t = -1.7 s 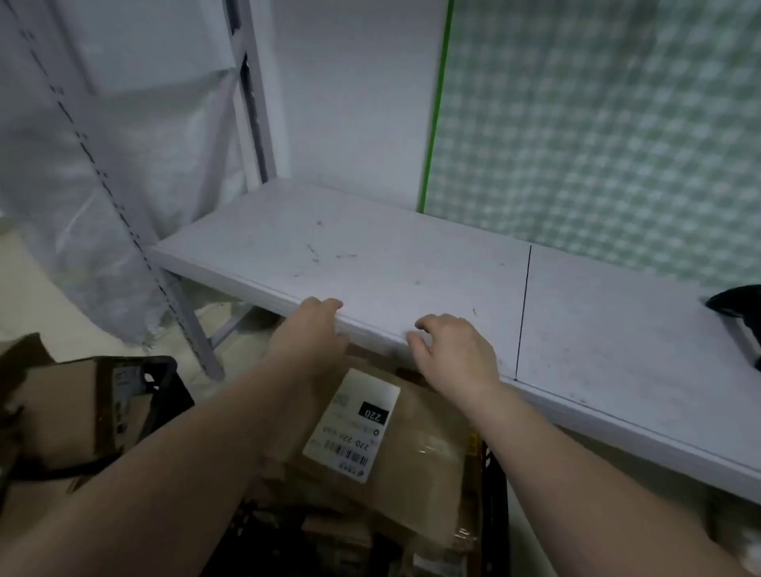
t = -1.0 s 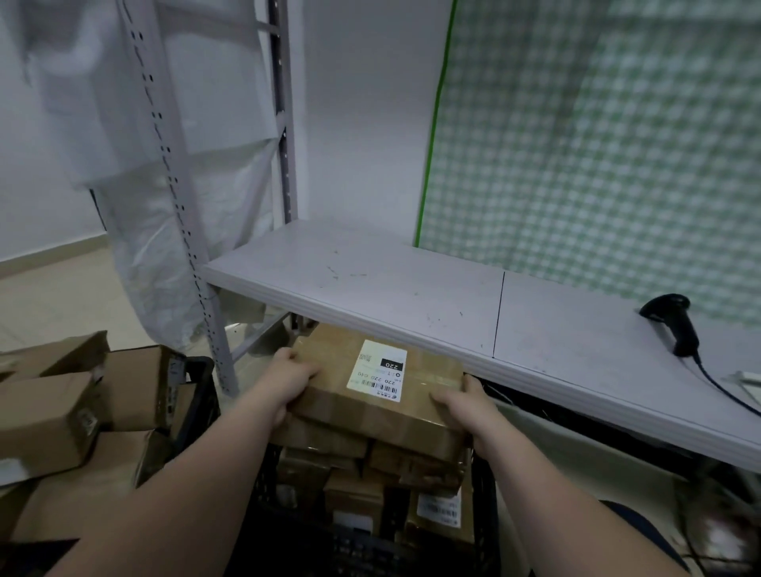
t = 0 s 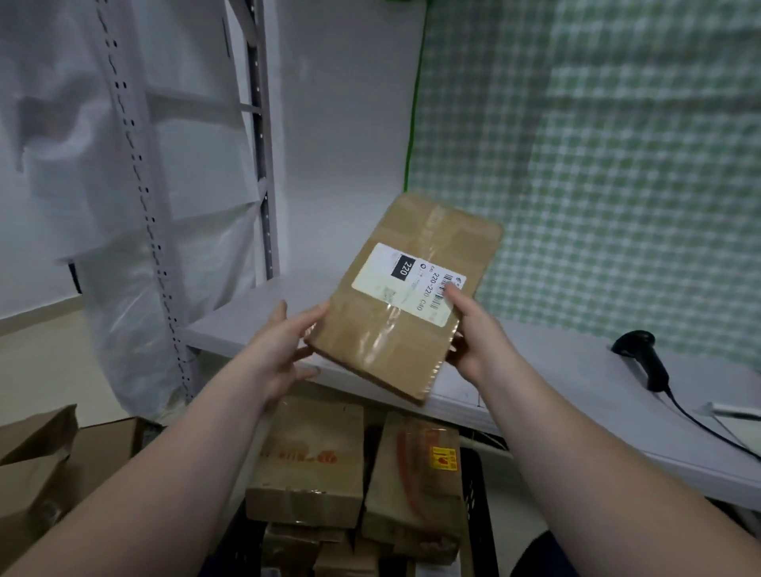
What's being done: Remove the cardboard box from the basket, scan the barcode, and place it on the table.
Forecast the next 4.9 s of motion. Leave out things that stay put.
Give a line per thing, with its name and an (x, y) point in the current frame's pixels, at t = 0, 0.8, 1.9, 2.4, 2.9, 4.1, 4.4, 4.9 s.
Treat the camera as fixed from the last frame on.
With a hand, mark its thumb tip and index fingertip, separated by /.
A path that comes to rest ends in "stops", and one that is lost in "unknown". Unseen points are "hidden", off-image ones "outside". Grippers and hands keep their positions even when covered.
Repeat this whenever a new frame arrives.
flat cardboard box with white 220 label: (407, 295) (541, 337) (499, 359) (443, 379) (440, 367) (433, 367) (402, 344) (298, 291)
black corded barcode scanner: (642, 357) (642, 357) (585, 344) (520, 333) (513, 339) (514, 352) (496, 350) (402, 303)
left hand: (335, 304)/(296, 296) (525, 330)/(520, 337) (483, 341)/(479, 349) (438, 374)/(410, 353) (479, 415)/(458, 375) (420, 387)/(403, 397) (392, 362)/(377, 372) (296, 299)/(283, 309)
right hand: (438, 286)/(432, 289) (594, 334)/(584, 352) (584, 354)/(585, 353) (519, 347)/(520, 344) (523, 359)/(514, 338) (511, 361)/(516, 359) (491, 358)/(493, 355) (394, 306)/(396, 305)

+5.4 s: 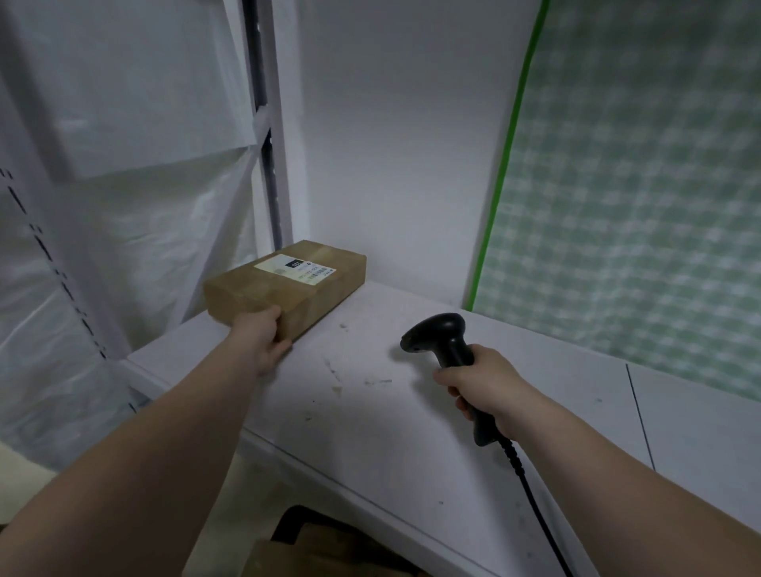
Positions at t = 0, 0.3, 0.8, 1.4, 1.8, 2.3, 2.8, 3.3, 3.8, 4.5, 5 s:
flat cardboard box with white 220 label: (287, 285) (287, 310) stops
black corded barcode scanner: (451, 355) (446, 378) outside outside outside outside outside outside outside outside outside
square cardboard box with red print and yellow-white label: (309, 562) (309, 562) (309, 562) outside outside (351, 514) (433, 527) (431, 537) (419, 512) (407, 527) (364, 483)
left hand: (282, 308)/(274, 311) (282, 341)/(280, 336) outside outside outside outside outside outside outside outside outside
right hand: (439, 376)/(442, 371) (432, 403)/(435, 398) outside outside outside outside outside outside outside outside outside

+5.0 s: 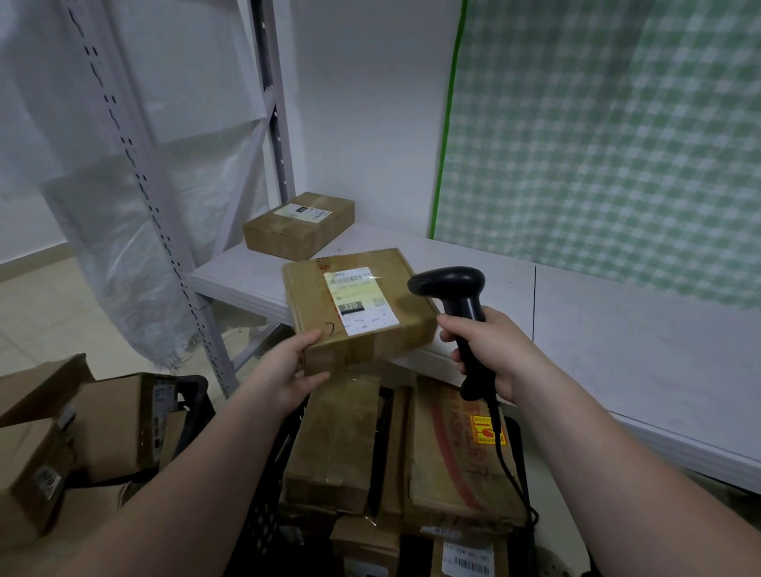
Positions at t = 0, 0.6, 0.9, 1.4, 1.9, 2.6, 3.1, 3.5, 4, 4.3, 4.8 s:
black corded barcode scanner: (461, 312) (437, 264) (415, 244) (398, 251) (411, 260) (516, 434) (513, 448) (509, 380) (510, 286) (518, 249) (516, 229)
square cardboard box with red print and yellow-white label: (359, 306) (304, 221) (289, 197) (293, 195) (288, 201) stops
cardboard box with red stripe and yellow fragile sticker: (464, 456) (464, 456) (464, 456) (464, 456) (464, 456) (440, 445) (431, 438) (426, 390) (405, 321) (392, 283) (382, 259)
left hand: (326, 336)/(324, 340) (299, 237)/(290, 245) (291, 206)/(283, 212) (302, 196)/(299, 207) (317, 222)/(316, 228) (430, 446)/(428, 437) (425, 482)/(418, 422) (416, 464)/(410, 376) (369, 374)/(343, 332) (351, 328)/(323, 311) (326, 304)/(317, 307)
right hand: (438, 316)/(440, 317) (417, 269)/(418, 274) (399, 251)/(401, 255) (385, 256)/(388, 260) (397, 269)/(399, 272) (499, 453)/(504, 457) (492, 461)/(492, 457) (485, 401)/(489, 401) (476, 303)/(488, 299) (488, 272)/(501, 268) (493, 259)/(495, 253)

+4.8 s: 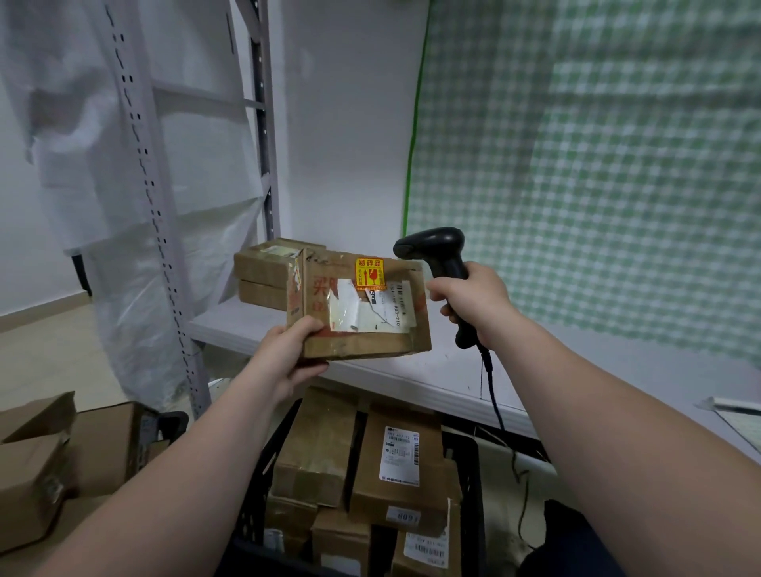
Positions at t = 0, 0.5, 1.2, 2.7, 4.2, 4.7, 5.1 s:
black corded barcode scanner: (445, 268) (426, 262) (388, 283) (361, 259) (381, 410) (428, 461) (448, 439)
cardboard box with red stripe and yellow fragile sticker: (359, 305) (333, 299) (307, 296) (265, 224) (277, 239) stops
brown cardboard box with 8093 label: (401, 466) (401, 466) (401, 466) (401, 466) (401, 466) (401, 466) (399, 424)
left hand: (323, 322)/(314, 329) (285, 305)/(281, 320) (263, 293)/(261, 305) (268, 232)/(262, 243) (325, 419)/(322, 419) (379, 471)/(381, 472) (383, 443)/(375, 459)
right hand: (432, 286)/(434, 283) (413, 285)/(421, 275) (391, 304)/(392, 288) (355, 269)/(360, 265) (373, 431)/(377, 426) (418, 486)/(423, 476) (439, 464)/(442, 460)

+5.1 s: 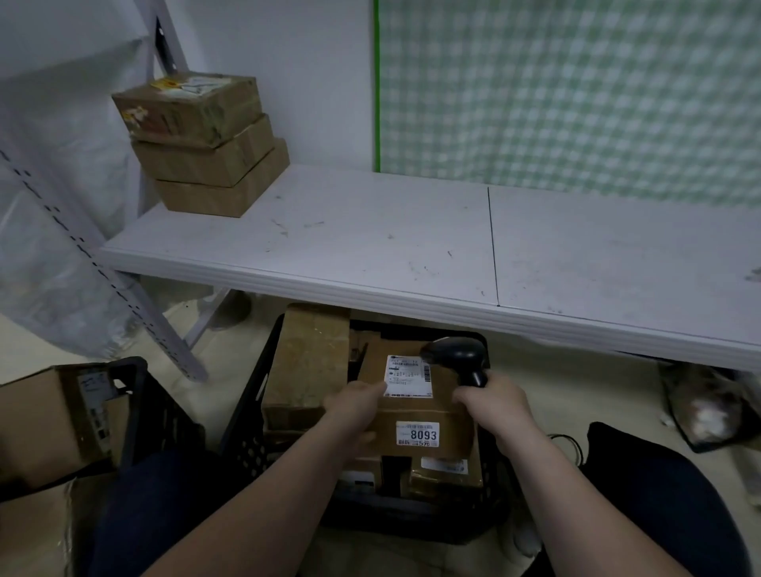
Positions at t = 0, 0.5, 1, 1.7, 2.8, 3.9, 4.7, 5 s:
black corded barcode scanner: (464, 363) (486, 346) (453, 314) (420, 284) (349, 178) (269, 98) (294, 146) (303, 176)
brown cardboard box with 8093 label: (414, 395) (414, 416) (338, 313) (313, 276) (242, 142) (165, 54) stops
left hand: (385, 376)/(377, 390) (375, 393)/(381, 414) (275, 352)/(296, 337) (288, 347)/(282, 310) (186, 192)/(193, 187) (90, 35)/(101, 59) (188, 118)/(210, 160) (229, 173)/(238, 189)
right hand: (456, 393)/(458, 386) (479, 377)/(481, 377) (429, 335)/(432, 331) (389, 298)/(396, 304) (313, 188)/(332, 169) (249, 108)/(256, 100) (273, 155)/(280, 149) (284, 188)/(289, 185)

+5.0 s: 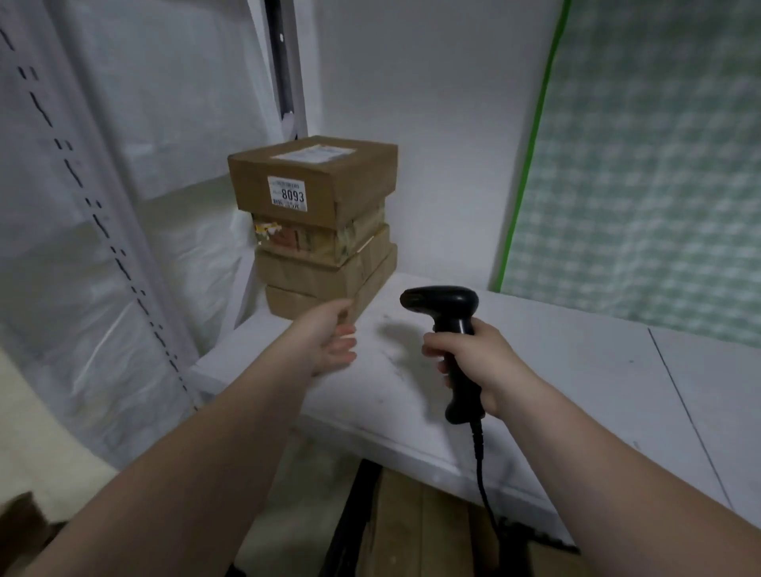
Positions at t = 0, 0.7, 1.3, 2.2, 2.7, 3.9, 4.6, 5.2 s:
black corded barcode scanner: (452, 328) outside outside outside outside outside outside (651, 568)
taped cardboard box with 070 label and blue handwriting: (416, 529) (408, 547) (407, 543) (384, 440) (399, 423) (349, 398) (342, 407) (400, 383)
left hand: (352, 305)/(354, 318) outside outside outside outside (358, 528)/(340, 486) (343, 525)/(323, 486) (349, 460)/(387, 463)
right hand: (426, 343)/(429, 335) outside outside outside outside outside outside (593, 573)/(558, 522)

